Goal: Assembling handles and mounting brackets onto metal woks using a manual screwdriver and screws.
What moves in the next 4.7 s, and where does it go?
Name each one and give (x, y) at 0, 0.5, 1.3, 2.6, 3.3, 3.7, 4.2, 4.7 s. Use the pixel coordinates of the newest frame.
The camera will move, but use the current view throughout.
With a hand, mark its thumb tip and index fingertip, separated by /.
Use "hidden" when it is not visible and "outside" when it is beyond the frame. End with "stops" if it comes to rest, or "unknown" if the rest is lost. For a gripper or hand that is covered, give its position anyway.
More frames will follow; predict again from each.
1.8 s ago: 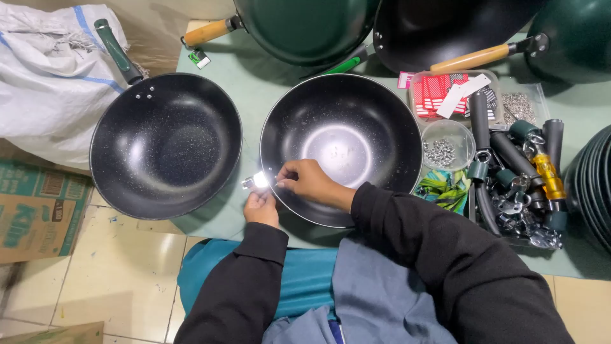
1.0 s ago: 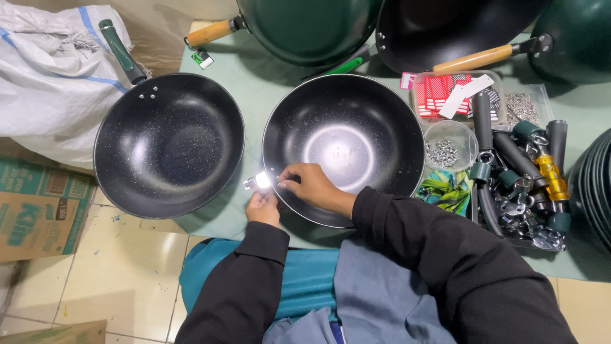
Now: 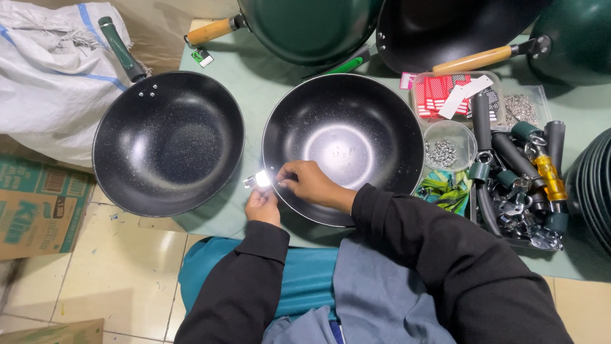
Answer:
left hand: (275, 189)/(275, 187) (273, 188)/(274, 186) (273, 186)/(272, 187) (270, 189)/(272, 188) (273, 183)/(273, 181) (276, 186)/(274, 184) (268, 168)/(267, 167) (378, 98)/(374, 95)
right hand: (281, 183)/(278, 181) (280, 182)/(279, 179) (289, 219)/(280, 185) (299, 212)/(284, 187) (300, 209)/(284, 185) (295, 202)/(286, 186) (300, 199)/(280, 162) (381, 139)/(375, 103)

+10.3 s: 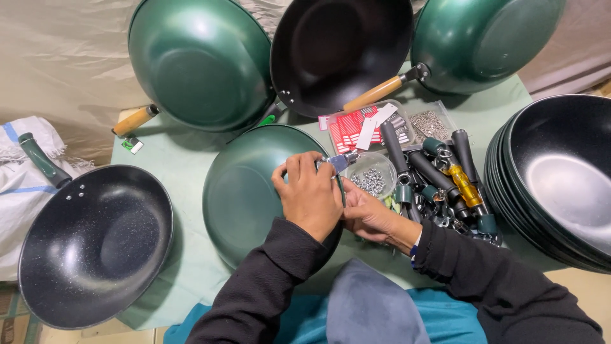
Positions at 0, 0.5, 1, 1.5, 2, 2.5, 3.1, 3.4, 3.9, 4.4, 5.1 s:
green wok with black interior and metal bracket: (272, 199) (273, 199) (268, 199) (259, 201) (238, 194) (231, 204) (271, 205) (278, 203) stops
yellow-handled screwdriver: (464, 185) (464, 185) (464, 185) (464, 185) (464, 185) (464, 185) (464, 185) (461, 182) (457, 177) (453, 172) (472, 184)
left hand: (329, 180)/(330, 181) (325, 178)/(324, 166) (312, 172)/(311, 173) (280, 171)/(279, 170) (202, 187)/(197, 171) (252, 211)/(243, 213) (345, 226)/(341, 218) (357, 219)/(351, 211) (380, 209)/(373, 203) (447, 165)/(452, 170) (467, 175)/(470, 176)
right hand: (332, 214)/(326, 182) (331, 214)/(324, 182) (327, 215)/(320, 182) (305, 203)/(296, 176) (270, 204)/(258, 188) (299, 205)/(286, 205) (361, 169)/(351, 163) (412, 156)/(406, 150) (453, 171)/(453, 168) (453, 174)/(461, 170) (474, 187)/(470, 180)

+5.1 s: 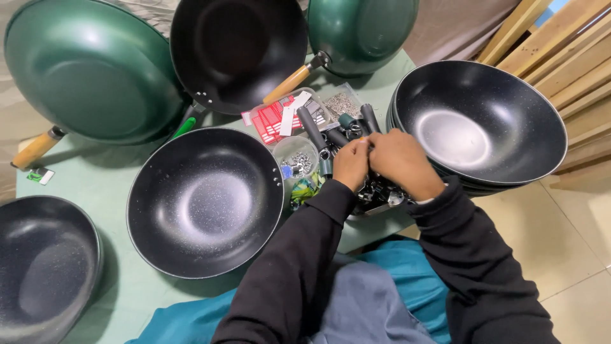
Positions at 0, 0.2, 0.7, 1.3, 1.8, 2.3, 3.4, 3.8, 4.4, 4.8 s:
green wok with black interior and metal bracket: (206, 203) (206, 203) (206, 203) (206, 203) (209, 201) (209, 208) (213, 220) (209, 214) stops
yellow-handled screwdriver: (370, 145) (365, 142) (290, 187) (231, 200) (225, 206) (222, 205) (222, 199) stops
left hand: (366, 139)/(371, 140) (359, 138)/(365, 132) (292, 157)/(296, 143) (240, 200)/(242, 196) (237, 208)/(235, 198) (235, 208)/(231, 198) (235, 204)/(231, 192) (236, 204)/(230, 193) (234, 203)/(227, 192) (229, 204)/(224, 194)
right hand: (375, 148)/(373, 144) (368, 145)/(362, 141) (296, 162)/(282, 148) (291, 159)/(290, 155) (278, 162)/(279, 163) (274, 157)/(275, 158) (269, 160)/(274, 162) stops

